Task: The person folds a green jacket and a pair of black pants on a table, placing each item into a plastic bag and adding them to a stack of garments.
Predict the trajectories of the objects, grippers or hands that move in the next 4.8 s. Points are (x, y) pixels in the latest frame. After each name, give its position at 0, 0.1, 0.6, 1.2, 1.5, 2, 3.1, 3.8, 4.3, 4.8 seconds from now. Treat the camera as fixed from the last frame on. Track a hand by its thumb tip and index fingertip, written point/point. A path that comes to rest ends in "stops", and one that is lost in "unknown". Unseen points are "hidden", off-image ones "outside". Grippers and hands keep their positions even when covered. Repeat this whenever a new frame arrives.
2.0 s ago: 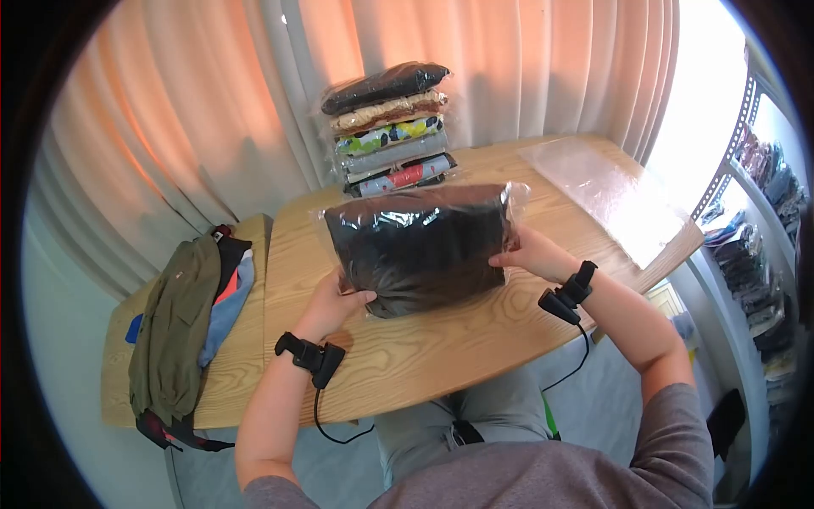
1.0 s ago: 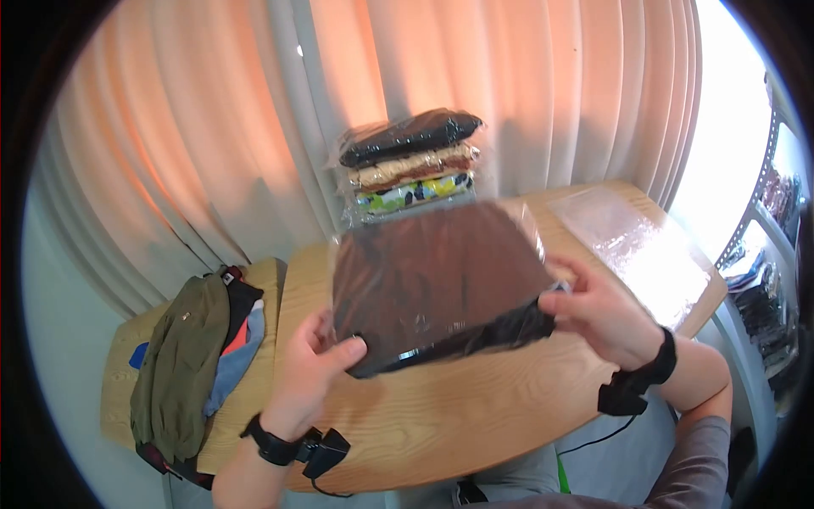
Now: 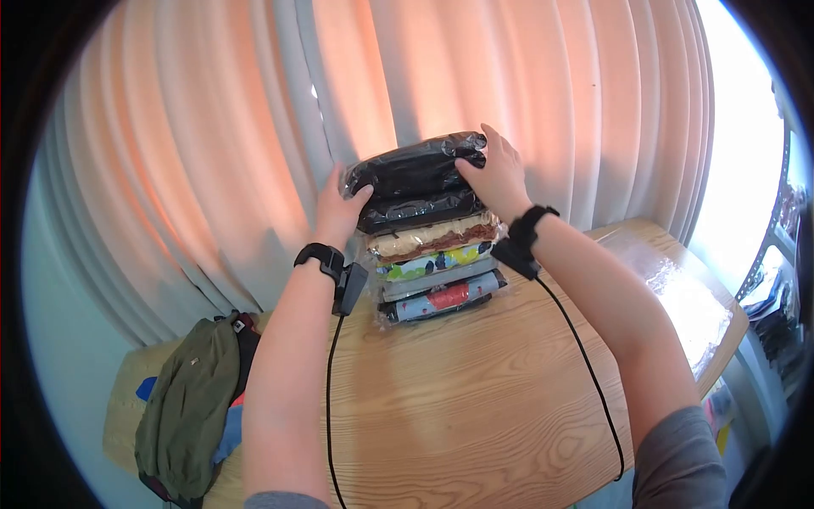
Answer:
olive green jacket: (191, 407) (191, 407) (191, 407) (189, 401) (184, 406) (179, 490) hidden (454, 500) (490, 439) (489, 459)
left hand: (368, 187)/(338, 165) (370, 188)/(324, 173) (293, 187)/(291, 188) (192, 412)/(179, 396) (207, 409)/(199, 403) outside unknown
right hand: (461, 163)/(487, 124) (458, 191)/(471, 144) (460, 234)/(438, 191) (577, 390)/(567, 358) (563, 446)/(545, 424) (406, 508)/(375, 468) unknown

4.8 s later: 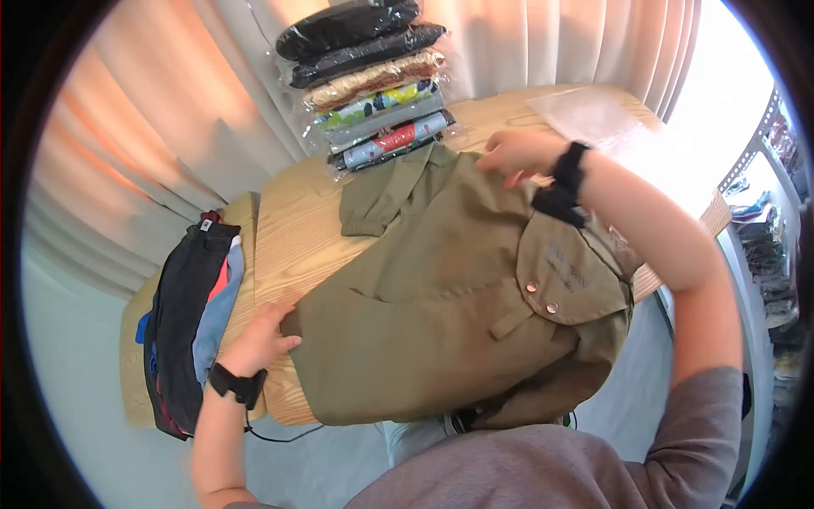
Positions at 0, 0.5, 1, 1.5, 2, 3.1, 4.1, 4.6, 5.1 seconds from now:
olive green jacket: (452, 305) (432, 292) (426, 268) (445, 291) (434, 317) (431, 334) (446, 293) (448, 276) (459, 269)
left hand: (298, 346)/(292, 311) (289, 308)/(281, 298) (275, 235)/(268, 230) (284, 243)/(278, 232) (251, 382)/(249, 358) (270, 407)/(272, 397) (299, 330)/(305, 325) (392, 371)/(385, 311) (383, 344)/(377, 289)
right hand: (480, 168)/(493, 163) (465, 152)/(471, 158) (465, 111)/(464, 107) (594, 189)/(583, 178) (603, 338)/(593, 328) (648, 327)/(620, 323) (551, 383)/(546, 370) (569, 176)/(552, 174) (591, 240)/(600, 244)

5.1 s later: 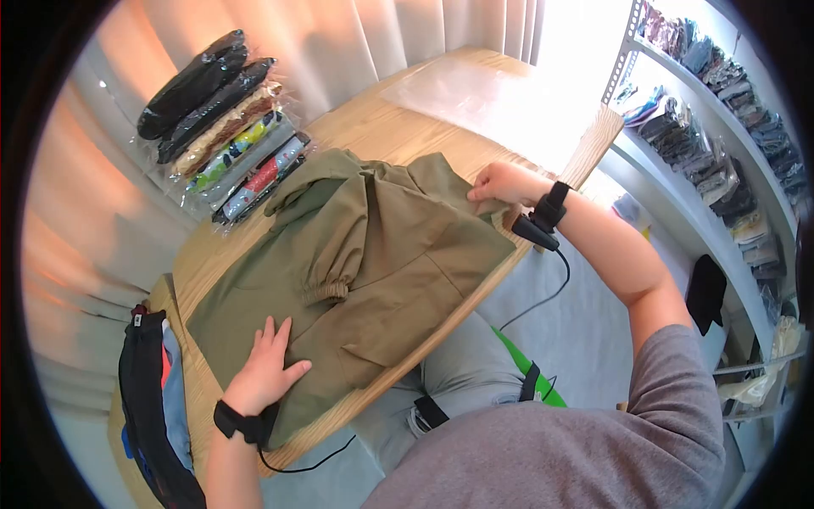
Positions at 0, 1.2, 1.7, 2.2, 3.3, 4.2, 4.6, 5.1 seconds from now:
olive green jacket: (350, 274) (352, 274) (344, 276) (348, 294) (317, 310) (317, 310) (304, 310) (319, 325)
left hand: (307, 368)/(284, 320) (189, 254)/(185, 227) (194, 268)/(194, 259) (196, 364)/(195, 348) (287, 404)/(251, 359) (166, 334)/(153, 312) (209, 323)/(203, 305) (232, 399)/(242, 381)
right hand: (468, 195)/(481, 196) (499, 213)/(478, 213) (485, 231)/(482, 219) (495, 229)/(481, 219) (399, 308)/(359, 277) (316, 164)/(306, 131) (320, 156)/(321, 147) (412, 215)/(376, 225)

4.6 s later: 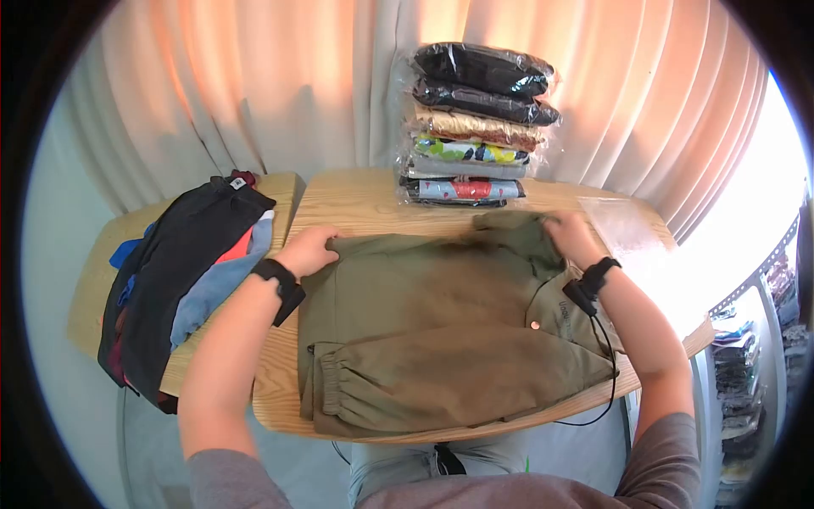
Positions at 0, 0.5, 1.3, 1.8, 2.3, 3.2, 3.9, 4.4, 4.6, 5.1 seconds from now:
olive green jacket: (445, 328) (458, 353) (514, 333) (506, 340) (484, 348) (466, 352) (481, 352) (460, 359) (447, 355) (454, 355)
left hand: (334, 261)/(340, 240) (315, 347)/(344, 342) (517, 384)/(518, 375) (420, 354)/(459, 301) (361, 301)/(352, 276) (313, 287)/(312, 267) (332, 306)/(323, 260) (328, 307)/(326, 282) (307, 310)/(285, 284) (330, 319)/(324, 330)
right hand: (542, 224)/(542, 216) (613, 335)/(586, 323) (607, 287)/(595, 267) (580, 297)/(568, 277) (575, 280)/(565, 271) (576, 277)/(567, 264) (577, 277)/(567, 271) (521, 332)/(515, 296) (485, 385)/(483, 337) (439, 402)/(449, 352)

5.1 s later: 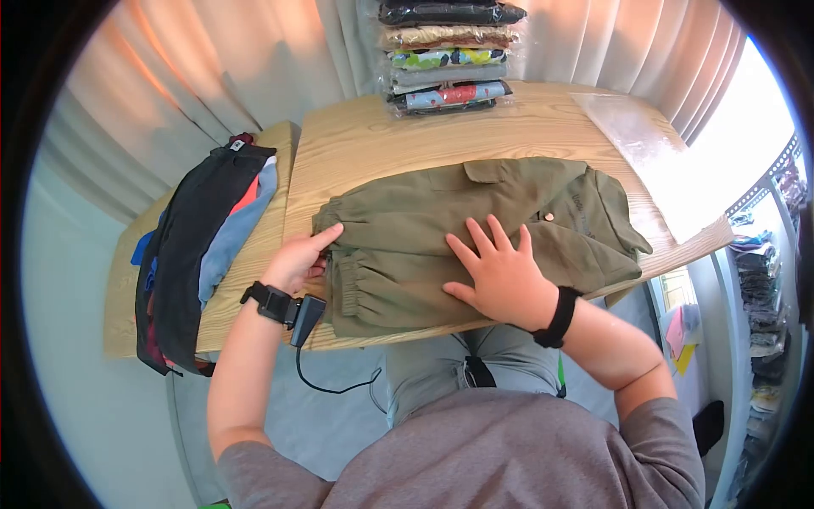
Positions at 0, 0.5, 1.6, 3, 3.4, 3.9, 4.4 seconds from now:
olive green jacket: (464, 244) (472, 243) (531, 235) (524, 232) (523, 223) (546, 214) (552, 207)
left hand: (338, 227)/(336, 243) (327, 218)/(351, 227) (484, 175)/(476, 180) (432, 242)/(433, 240) (482, 178)/(474, 168) (554, 241)/(546, 193) (555, 217)/(544, 178)

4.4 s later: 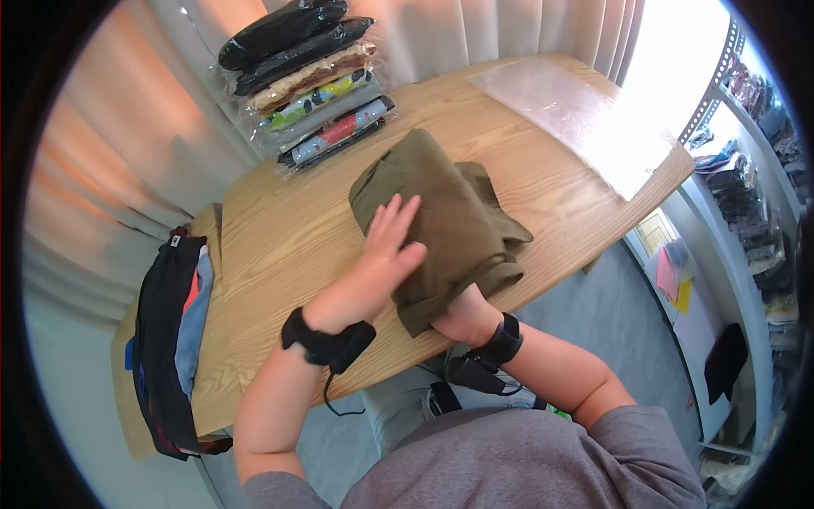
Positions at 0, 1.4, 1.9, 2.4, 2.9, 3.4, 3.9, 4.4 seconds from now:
olive green jacket: (435, 229) (327, 314) (350, 285) (361, 288) (350, 271) (365, 276) stops
left hand: (422, 251)/(414, 202) (373, 379)/(351, 337) (361, 346)/(339, 343) (362, 345)/(342, 330) (287, 383)/(293, 366) (287, 258)/(287, 254) (286, 252)/(284, 258) (289, 247)/(294, 260)
right hand: (403, 284)/(399, 241) (236, 273)/(238, 271) (314, 243)/(316, 243) (315, 277)/(308, 230) (379, 333)/(349, 308) (449, 309)/(404, 304) stops

